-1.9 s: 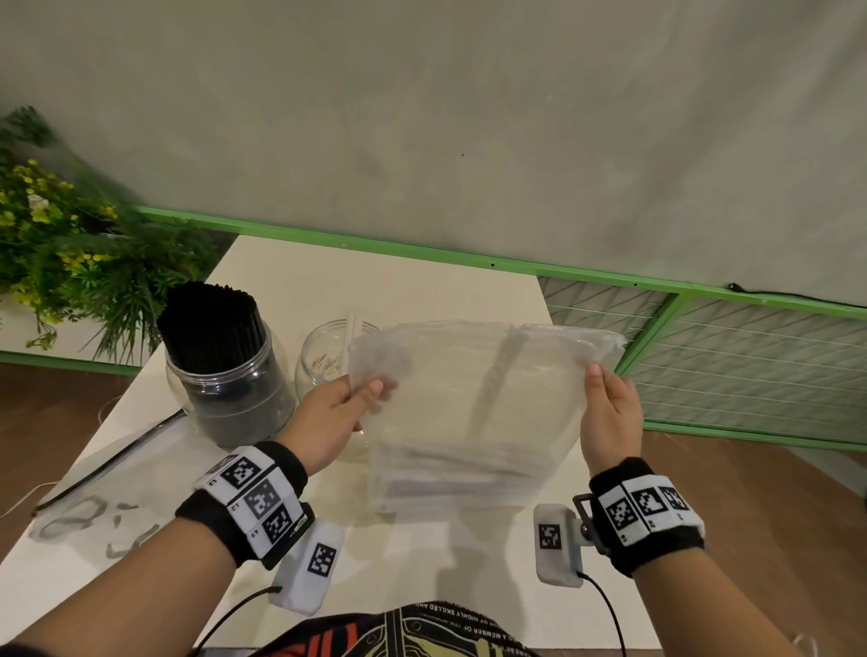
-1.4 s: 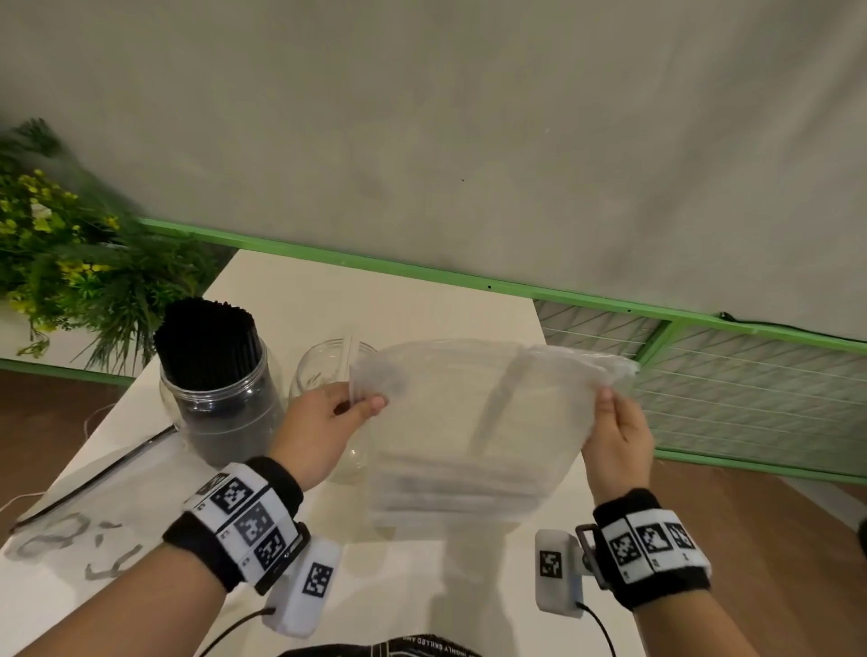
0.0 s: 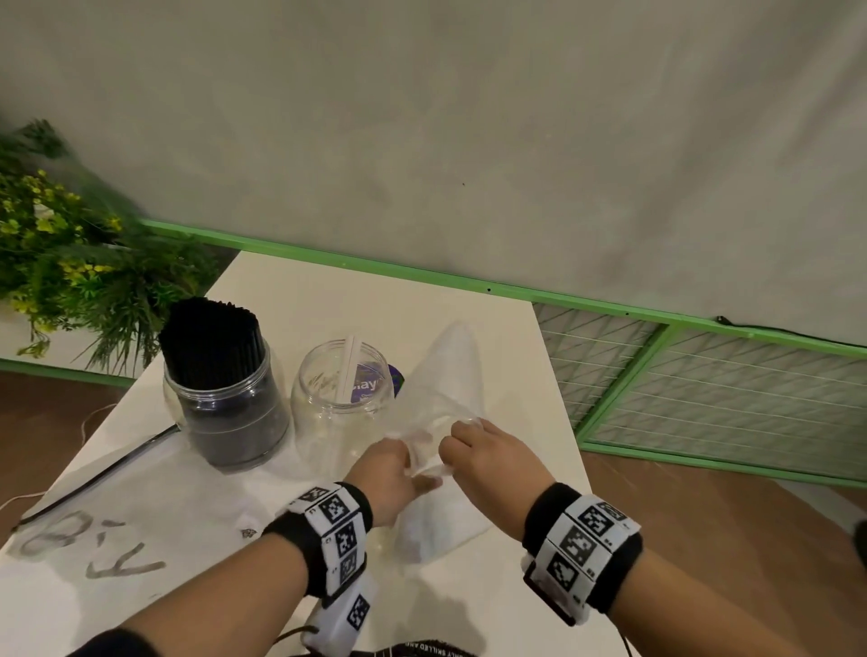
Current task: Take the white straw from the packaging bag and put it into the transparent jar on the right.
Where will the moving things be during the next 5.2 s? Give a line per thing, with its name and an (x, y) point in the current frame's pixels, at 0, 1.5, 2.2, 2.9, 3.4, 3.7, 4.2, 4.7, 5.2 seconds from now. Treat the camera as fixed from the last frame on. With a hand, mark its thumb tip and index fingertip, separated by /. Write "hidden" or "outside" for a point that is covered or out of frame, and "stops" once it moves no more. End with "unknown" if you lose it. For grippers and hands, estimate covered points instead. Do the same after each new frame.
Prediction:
translucent plastic bag: (440, 433) (301, 438) (145, 448) (124, 461) (146, 480) (170, 496) (208, 489) (198, 512) (193, 507)
large bundle of white straws: (440, 515) (279, 486) (143, 449) (120, 450) (141, 454) (153, 439) (179, 438) stops
left hand: (441, 478)/(423, 452) (275, 470)/(276, 420) (125, 475)/(130, 418) (73, 436)/(72, 449) (80, 424)/(105, 371) (187, 451)/(171, 339) (191, 463)/(181, 351) (178, 480)/(180, 366) (174, 457)/(175, 382)
right hand: (475, 479)/(457, 469) (352, 401)/(345, 372) (181, 452)/(188, 389) (201, 470)/(181, 437) (209, 464)/(238, 382) (196, 443)/(196, 410) (231, 414)/(219, 390) (227, 406)/(209, 392) (249, 400)/(237, 397)

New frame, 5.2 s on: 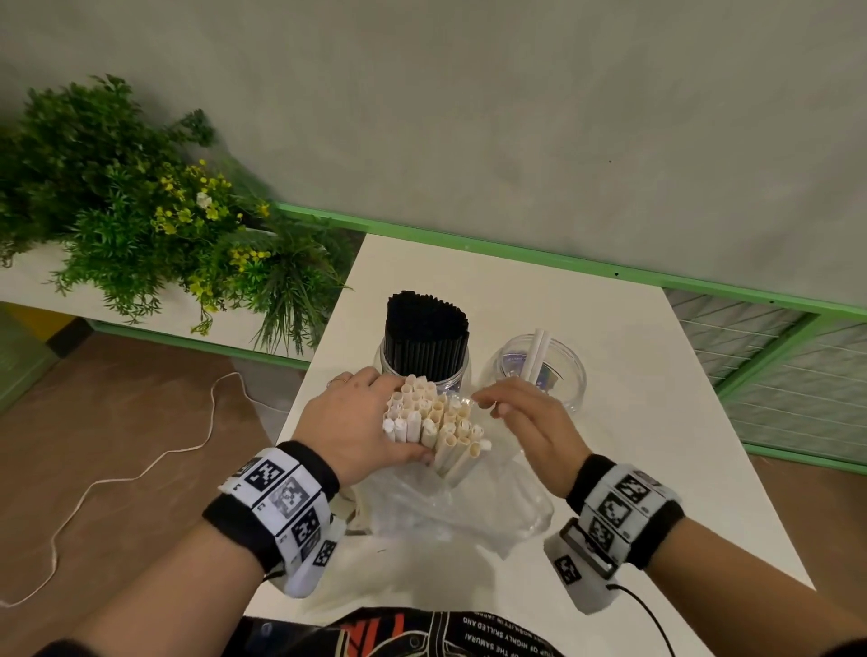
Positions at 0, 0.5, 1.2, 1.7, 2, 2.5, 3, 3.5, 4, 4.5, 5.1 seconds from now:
translucent plastic bag: (458, 501) (428, 504) (422, 506) (410, 517) (401, 529) (390, 532) (403, 540) (438, 540) (433, 538) (435, 538) (425, 539)
large bundle of white straws: (431, 436) (426, 440) (427, 447) (417, 453) (416, 459) (413, 464) (448, 456) (441, 452) (426, 468) stops
left hand: (438, 453)/(407, 378) (401, 364)/(414, 382) (356, 429)/(365, 402) (354, 471)/(369, 442) (362, 473)/(358, 467) (379, 496)/(372, 431) (468, 498)/(448, 379) (470, 481)/(463, 388) (461, 437)/(451, 427) (466, 439)/(457, 428) (465, 425)/(458, 417)
right hand: (501, 402)/(474, 396) (436, 490)/(443, 413) (440, 483)/(442, 421) (424, 492)/(437, 425) (421, 502)/(431, 442) (420, 505)/(428, 471) (419, 512)/(422, 471) (421, 482)/(432, 414) (440, 529)/(446, 471) (443, 511)/(461, 495) (424, 572)/(423, 516)

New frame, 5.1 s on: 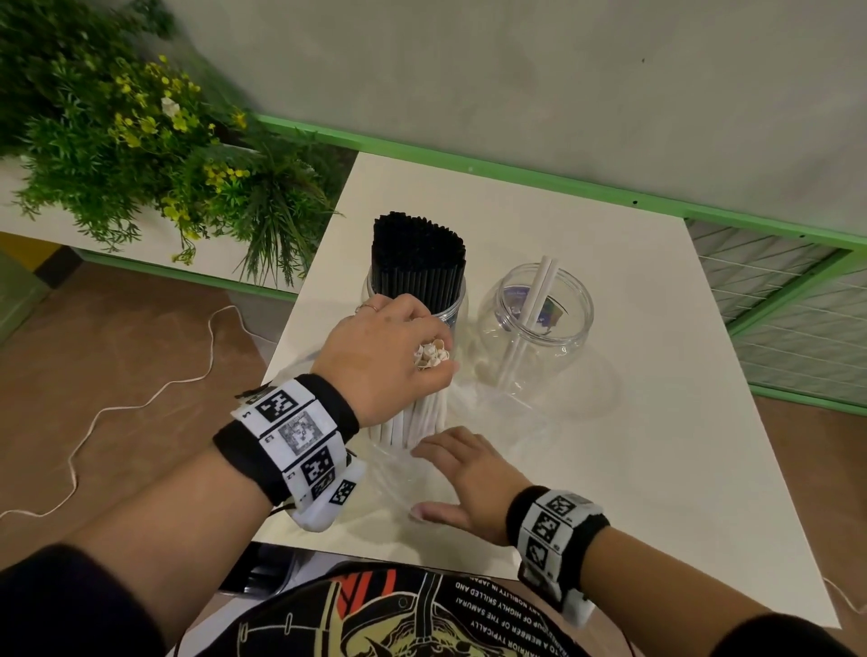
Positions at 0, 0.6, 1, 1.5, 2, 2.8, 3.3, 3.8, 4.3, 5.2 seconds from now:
translucent plastic bag: (413, 474) (441, 440) (433, 481) (427, 484) (424, 474) (436, 470) stops
small bunch of white straws: hidden hidden hidden hidden hidden hidden (454, 362) (462, 378) (462, 378) (523, 341)
left hand: (456, 362)/(450, 353) (461, 361)/(453, 350) (463, 363)/(452, 353) (464, 367)/(456, 357) (459, 362)/(452, 355) (462, 372)/(458, 358) (443, 372)/(450, 327) (437, 355)/(440, 343) (444, 349)/(437, 337) (448, 337)/(444, 333)
right hand: (412, 505)/(413, 451) (418, 506)/(396, 494) (443, 480)/(444, 426) (440, 470)/(461, 410) (411, 507)/(426, 451) (431, 409)/(450, 340) (428, 390)/(428, 342) (437, 372)/(445, 362) (439, 373)/(450, 355) (516, 276)/(505, 256)

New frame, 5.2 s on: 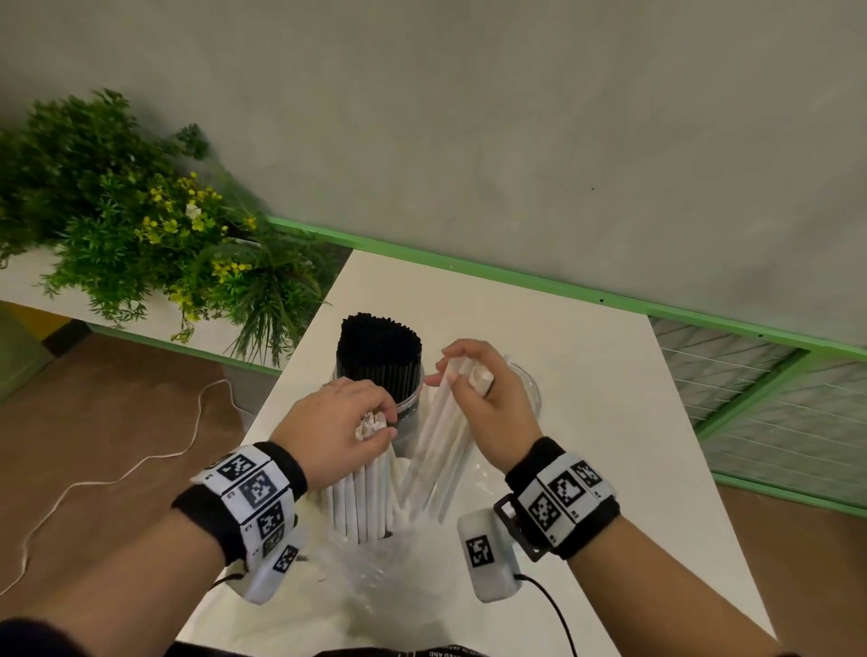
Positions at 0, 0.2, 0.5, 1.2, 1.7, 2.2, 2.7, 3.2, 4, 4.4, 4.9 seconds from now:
small bunch of white straws: (442, 440) (485, 379) (530, 339) (488, 388) (492, 396) (481, 402) (465, 415) (487, 398) (497, 412) (489, 430) (489, 430)
left hand: (393, 430)/(392, 425) (396, 427)/(394, 423) (401, 425)/(396, 421) (400, 426)/(395, 422) (398, 429)/(394, 425) (397, 432)/(392, 428) (395, 434)/(391, 430) (393, 433)/(389, 430) (396, 432)/(392, 429) (405, 436)/(392, 430) (373, 487)/(360, 400)
right hand: (457, 376)/(445, 359) (519, 309)/(513, 287) (569, 268)/(565, 240) (509, 346)/(493, 329) (519, 347)/(520, 334) (526, 342)/(514, 314) (460, 356)/(468, 354) (496, 351)/(504, 344) (501, 358)/(512, 347) (498, 358)/(506, 327) (362, 489)/(358, 429)

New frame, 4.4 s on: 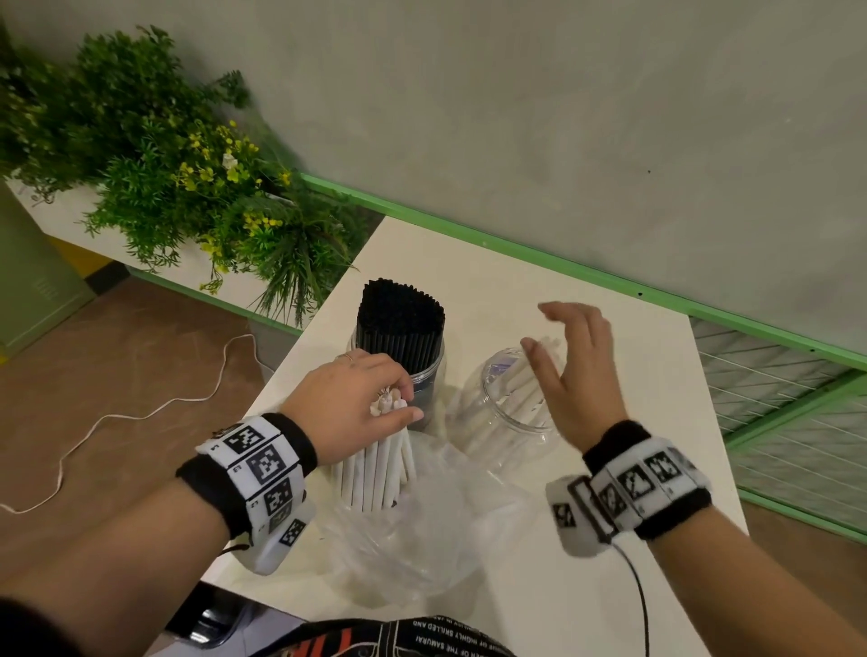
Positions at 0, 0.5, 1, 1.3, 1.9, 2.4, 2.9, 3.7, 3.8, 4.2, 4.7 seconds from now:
large bundle of white straws: (375, 461) (367, 458) (358, 474) (355, 474) (354, 471) (358, 471) stops
small bunch of white straws: hidden hidden (411, 445) (407, 447) (410, 452) (417, 442) (466, 403) (571, 362) (559, 366) (525, 391) (537, 393)
left hand: (420, 409)/(407, 402) (381, 457)/(377, 368) (381, 432)/(384, 397) (384, 431)/(382, 399) (380, 417)/(378, 409) (385, 417)/(381, 405) stops
right hand: (527, 340)/(539, 309) (371, 457)/(372, 397) (384, 445)/(387, 424) (384, 443)/(393, 410) (411, 424)/(399, 383) (406, 415)/(408, 380) (491, 345)/(494, 324) (628, 313)/(641, 282) (610, 323)/(625, 292) (538, 361)/(537, 348) (558, 359)/(555, 354)

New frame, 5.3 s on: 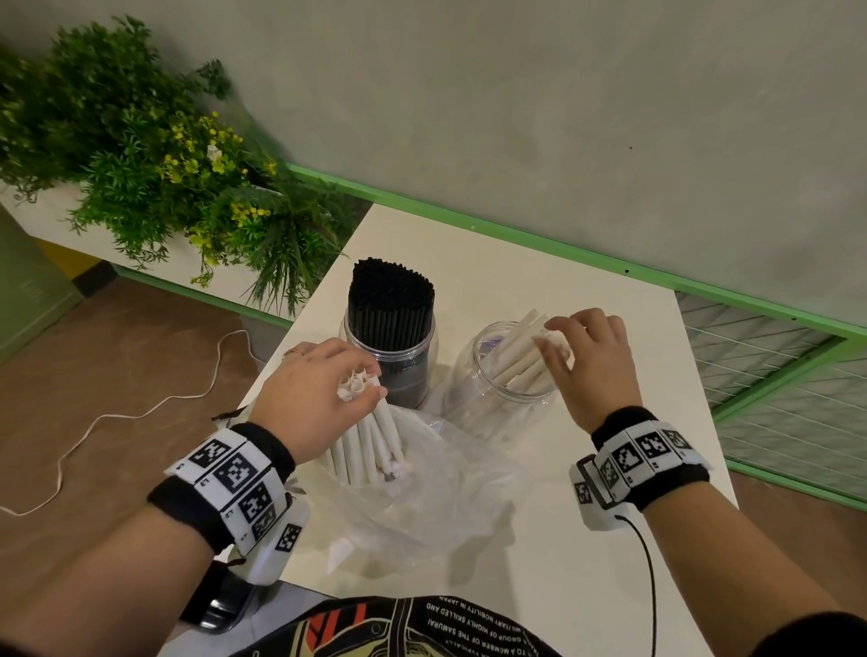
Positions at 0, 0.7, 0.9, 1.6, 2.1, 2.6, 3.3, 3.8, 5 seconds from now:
small bunch of white straws: (523, 362) (520, 361) (519, 357) (503, 361) (514, 358) (519, 375) stops
left hand: (382, 387)/(377, 376) (381, 385)/(377, 378) (381, 385)/(377, 377) (380, 389)/(376, 383) (379, 391)/(375, 384) (379, 391)/(377, 384) (383, 391)/(379, 384) (389, 406)/(390, 371) (373, 394)/(374, 390)
right hand: (544, 337)/(553, 324) (534, 310)/(546, 308) (558, 304)/(564, 293) (498, 320)/(500, 311) (513, 317)/(519, 307) (520, 329)/(525, 320) (505, 328)/(505, 307) (373, 426)/(366, 372) (381, 396)/(382, 351)

